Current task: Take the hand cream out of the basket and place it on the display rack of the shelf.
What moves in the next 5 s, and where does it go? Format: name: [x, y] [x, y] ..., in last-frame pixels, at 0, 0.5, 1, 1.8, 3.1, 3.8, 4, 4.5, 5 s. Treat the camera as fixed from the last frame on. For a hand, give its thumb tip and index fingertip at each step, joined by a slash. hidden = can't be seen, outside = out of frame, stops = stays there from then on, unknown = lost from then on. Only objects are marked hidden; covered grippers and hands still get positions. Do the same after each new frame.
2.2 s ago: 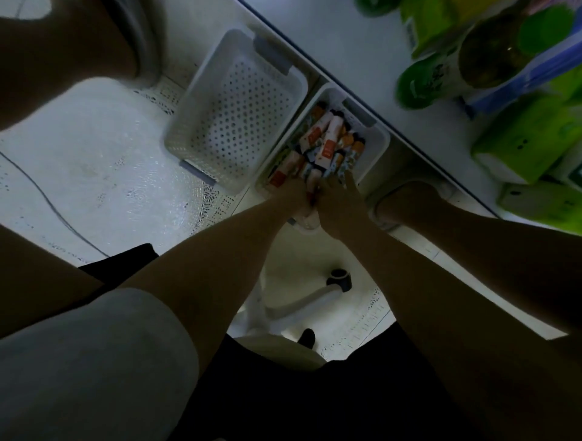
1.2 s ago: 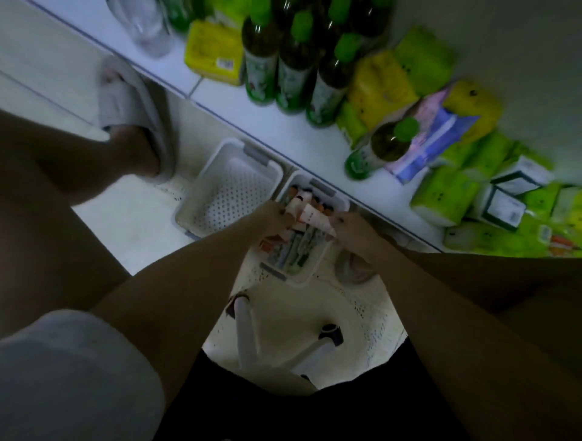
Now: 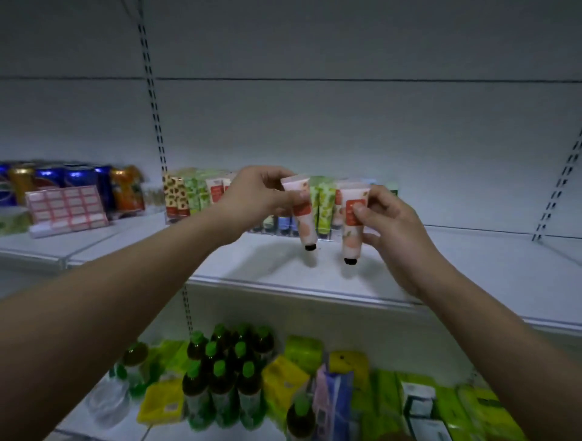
pink peach hand cream tube: [302, 212] [344, 174] [341, 194] [336, 201] [338, 212] stops
pink peach hand cream tube: [354, 222] [367, 184] [351, 206] stops
left hand: [304, 197]/[302, 191] [352, 153]/[355, 151] [352, 168]/[353, 167] [344, 172]/[347, 171] [329, 164]/[329, 166] [183, 325]/[182, 332] outside outside outside
right hand: [354, 207]/[345, 198] [375, 160]/[371, 162] [359, 181]/[353, 185] [359, 182]/[352, 185] [362, 180]/[363, 173] [194, 327]/[198, 329] [217, 440]/outside outside outside

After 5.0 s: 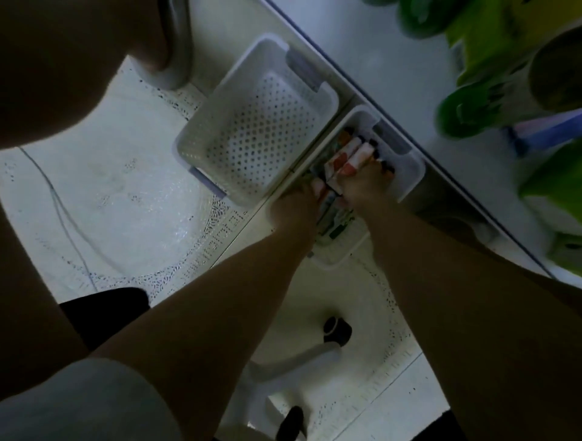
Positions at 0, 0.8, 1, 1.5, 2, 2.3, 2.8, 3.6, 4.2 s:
pink peach hand cream tube: [317, 188] [426, 123] hidden hidden hidden hidden hidden hidden hidden
pink peach hand cream tube: [356, 159] [484, 196] outside hidden hidden hidden hidden hidden hidden
left hand: [306, 219]/[296, 202] [392, 105]/[366, 95] unknown
right hand: [340, 175]/[352, 170] [487, 199]/[551, 244] outside unknown

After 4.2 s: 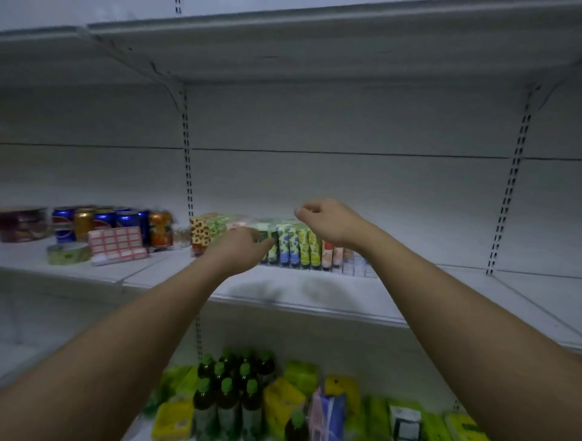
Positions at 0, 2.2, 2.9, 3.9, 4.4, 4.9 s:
pink peach hand cream tube: hidden outside [253, 380] [333, 240] [339, 248] [339, 248]
blue and orange patterned hand cream tube: hidden outside [279, 403] [370, 235] [368, 228] [365, 230]
left hand: [275, 236]/[264, 240] outside [245, 355]/[247, 357] [336, 215]/[340, 216] [331, 222]/[339, 225] [336, 278]/[334, 277]
right hand: [296, 207]/[295, 213] outside [278, 380]/[279, 382] [373, 223]/[370, 221] [373, 217]/[370, 216] [368, 211]/[365, 214]

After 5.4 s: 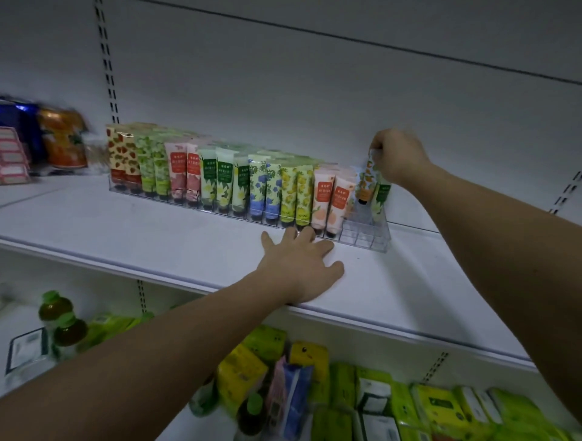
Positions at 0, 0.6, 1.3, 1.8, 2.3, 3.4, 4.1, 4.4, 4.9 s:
blue and orange patterned hand cream tube: [368, 178] [366, 192] [369, 199] [369, 199] [369, 199] [369, 199] [369, 199] [369, 199] hidden
blue and orange patterned hand cream tube: hidden hidden hidden hidden hidden hidden [164, 410] [215, 293] [327, 199]
blue and orange patterned hand cream tube: hidden hidden hidden hidden hidden outside [219, 426] [313, 375] [402, 239]
left hand: [340, 259]/[328, 245] [341, 258]/[330, 242] [174, 368]/[179, 353] outside outside outside outside/[141, 427] [204, 328]/[200, 319] [350, 169]/[353, 165]
right hand: [381, 150]/[375, 151] [376, 159]/[378, 153] [220, 340]/[223, 352] outside outside outside [191, 413]/[181, 430] [293, 342]/[293, 379] [427, 191]/[424, 202]

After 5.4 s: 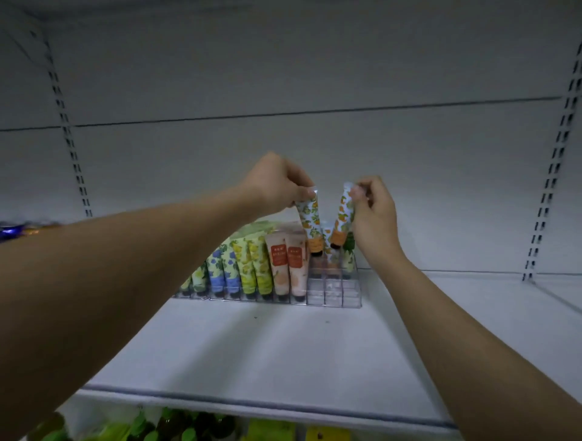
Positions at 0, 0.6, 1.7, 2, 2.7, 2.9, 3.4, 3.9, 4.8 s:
blue and orange patterned hand cream tube: [311, 222] [317, 253] stops
blue and orange patterned hand cream tube: [344, 216] [342, 222] [329, 254] [328, 261] stops
left hand: [314, 191]/[312, 190] [315, 224]/[322, 222] [340, 339]/[333, 310] [338, 336]/[330, 312] outside outside outside outside outside
right hand: [355, 187]/[351, 191] [351, 196]/[346, 200] [333, 229]/[327, 230] [353, 216]/[344, 202] [137, 438]/outside outside outside outside outside

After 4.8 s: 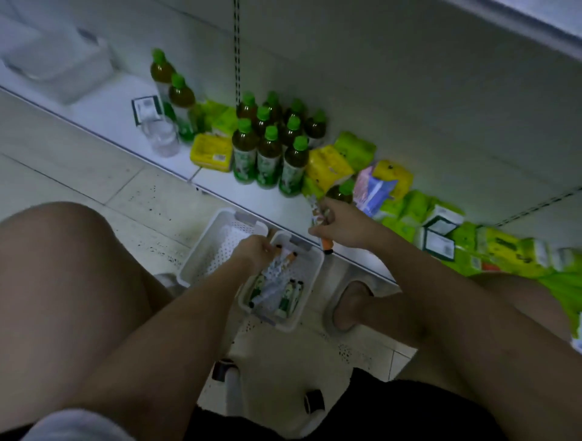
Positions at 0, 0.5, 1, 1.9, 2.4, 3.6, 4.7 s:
blue and orange patterned hand cream tube: [320, 225] [300, 289] [300, 286] [491, 43] outside outside outside
blue and orange patterned hand cream tube: hidden hidden hidden [435, 3] outside outside outside
left hand: [271, 248]/[271, 256] [273, 296]/[268, 294] [282, 290]/[278, 285] outside/[469, 8] outside outside outside
right hand: [307, 229]/[321, 221] [289, 283]/[293, 281] [287, 277]/[292, 278] outside/[502, 14] outside outside outside

